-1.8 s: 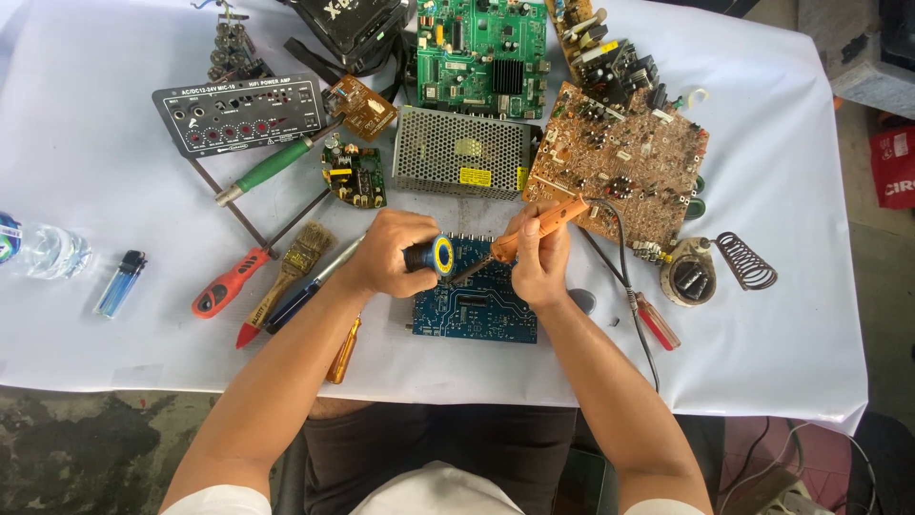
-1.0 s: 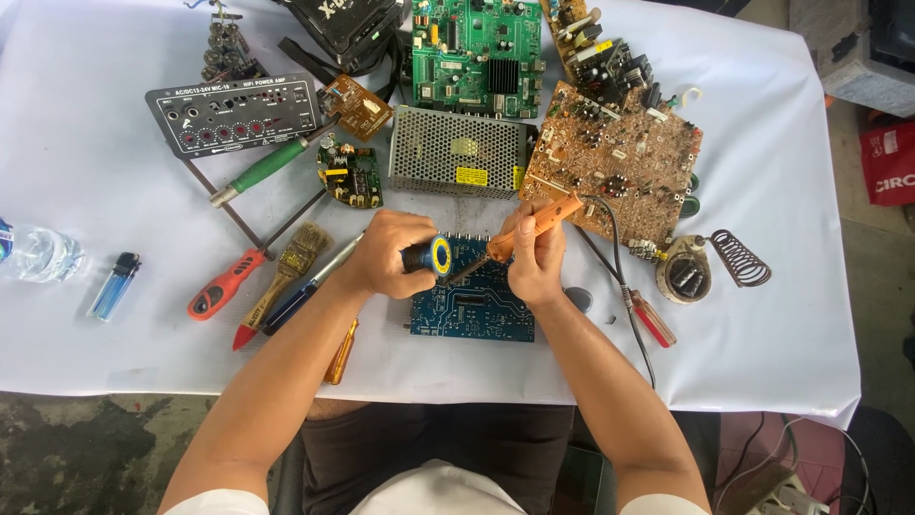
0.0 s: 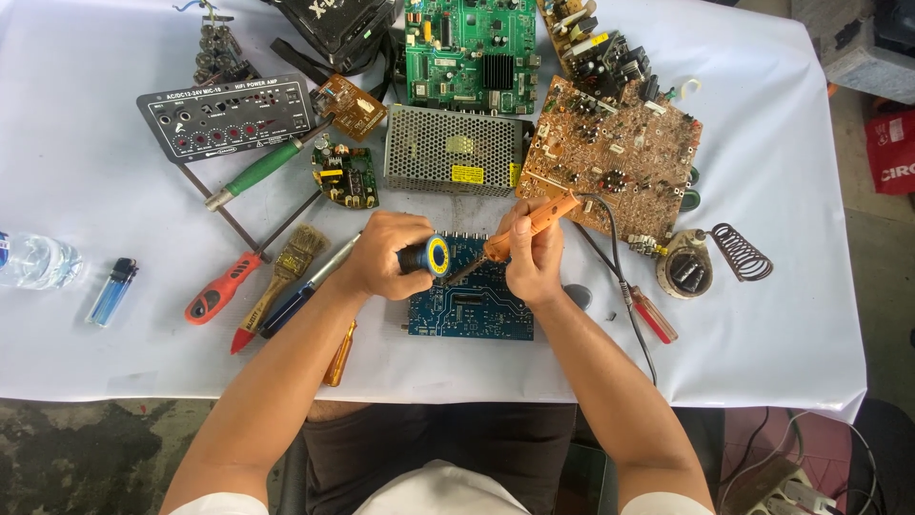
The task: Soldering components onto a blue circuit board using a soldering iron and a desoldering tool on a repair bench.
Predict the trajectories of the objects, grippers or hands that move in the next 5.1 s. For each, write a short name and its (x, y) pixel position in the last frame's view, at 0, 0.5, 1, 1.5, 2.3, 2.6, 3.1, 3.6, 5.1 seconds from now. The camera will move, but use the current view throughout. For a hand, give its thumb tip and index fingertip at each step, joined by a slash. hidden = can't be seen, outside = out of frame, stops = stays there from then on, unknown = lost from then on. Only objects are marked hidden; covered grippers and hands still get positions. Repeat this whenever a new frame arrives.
orange-handled soldering iron: (522, 232) (522, 232) (521, 233) (522, 232) (522, 232) (524, 232) (522, 233) (522, 233) (554, 212)
left hand: (436, 272)/(424, 265) (436, 273)/(423, 265) (436, 271)/(423, 264) (436, 271)/(425, 263) (435, 271)/(420, 266) (437, 271)/(421, 266) (436, 271)/(421, 266) (435, 271)/(421, 265) (444, 255)/(440, 243)
right hand: (528, 219)/(513, 224) (529, 218)/(515, 222) (528, 220)/(512, 224) (529, 219)/(513, 222) (527, 220)/(512, 225) (530, 218)/(514, 221) (527, 219)/(512, 223) (528, 219)/(513, 221) (566, 199)/(548, 197)

